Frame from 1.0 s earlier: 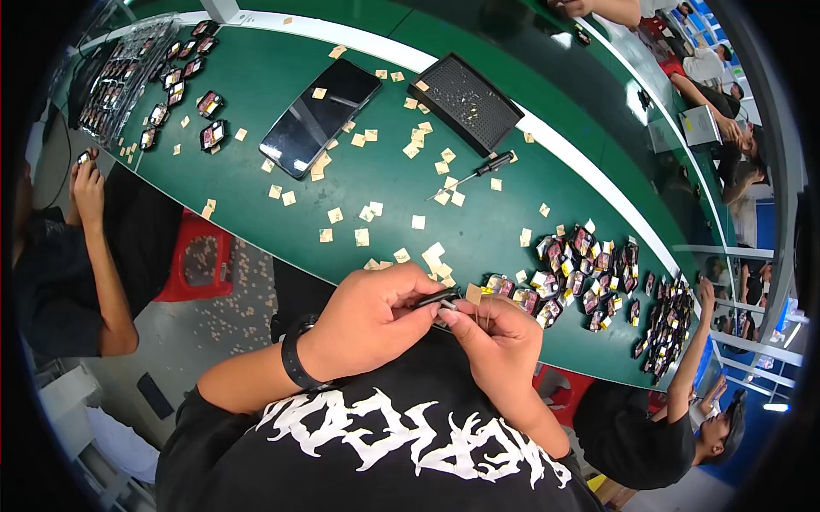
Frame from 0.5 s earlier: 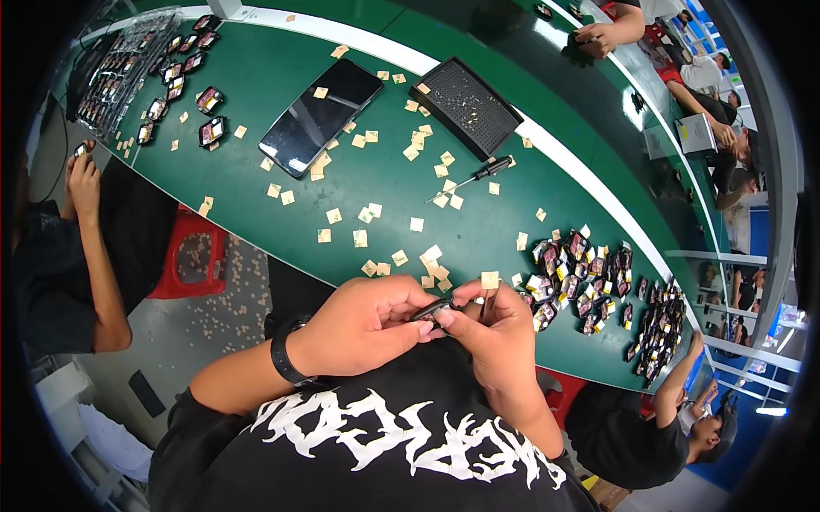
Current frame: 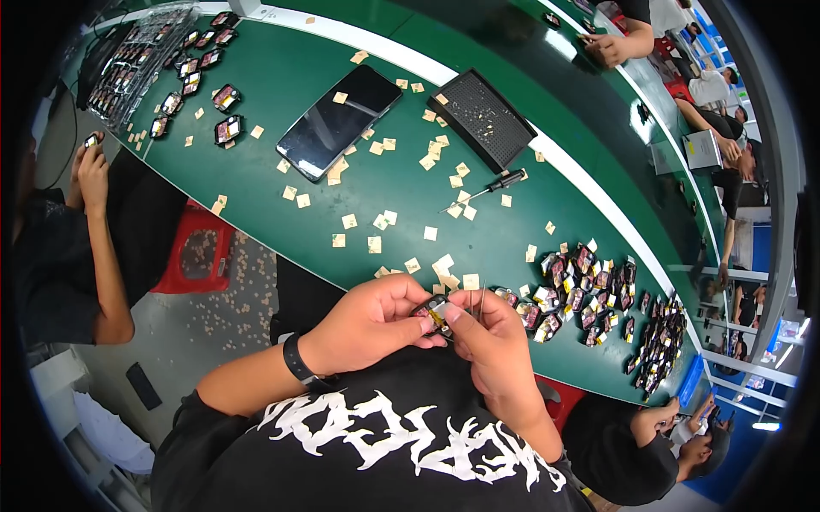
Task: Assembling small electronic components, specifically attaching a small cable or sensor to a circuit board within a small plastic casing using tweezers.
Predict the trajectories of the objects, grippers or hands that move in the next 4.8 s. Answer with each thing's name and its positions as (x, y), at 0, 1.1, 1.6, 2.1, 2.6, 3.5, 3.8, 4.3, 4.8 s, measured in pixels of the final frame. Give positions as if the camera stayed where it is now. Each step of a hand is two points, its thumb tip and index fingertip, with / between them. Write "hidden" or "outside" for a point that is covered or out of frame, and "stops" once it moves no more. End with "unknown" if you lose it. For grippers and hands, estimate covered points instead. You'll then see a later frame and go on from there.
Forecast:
small black plastic casing with circuit board: (433, 315) (183, 136) stops
small black plastic casing with circuit board: hidden (530, 312) (527, 306) (524, 301) (498, 294) (508, 308) (508, 315) (498, 319) (489, 318)
thin metal tweezers: (475, 306) hidden hidden hidden hidden (542, 336) (540, 338) (534, 348) (537, 345)
left hand: (427, 323)/(433, 313) (180, 134)/(177, 128) (247, 163)/(230, 138) (515, 319)/(520, 296) (494, 307)/(510, 282) (499, 321)/(522, 286) (488, 325)/(516, 295) (494, 329)/(517, 299) (490, 332)/(506, 303)
right hand: (445, 311)/(445, 303) (548, 298)/(542, 312) (580, 282)/(591, 261) (518, 327)/(532, 301) (556, 339)/(546, 335) (529, 341)/(530, 337) (526, 341)/(529, 342) (512, 352)/(527, 349) (506, 343)/(516, 325)

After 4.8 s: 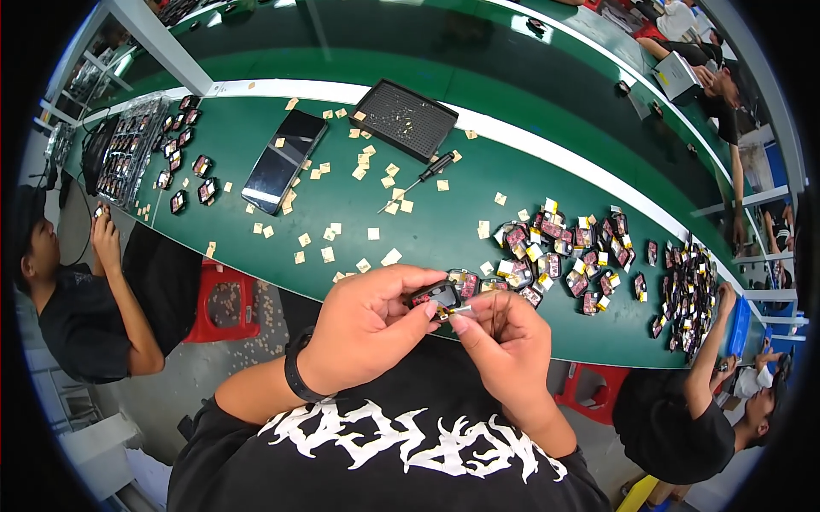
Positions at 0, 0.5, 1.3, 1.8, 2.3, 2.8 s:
small black plastic casing with circuit board: (438, 300) (437, 300) (439, 315) (427, 310) (309, 222) (224, 193)
left hand: (428, 311)/(443, 279) (433, 313)/(448, 288) (425, 331)/(444, 300) (422, 329)/(437, 292) (313, 232)/(313, 212) (228, 191)/(224, 181)
right hand: (457, 321)/(466, 302) (456, 315)/(463, 304) (445, 321)/(453, 307) (435, 316)/(444, 305) (562, 322)/(560, 303) (575, 275)/(578, 249)

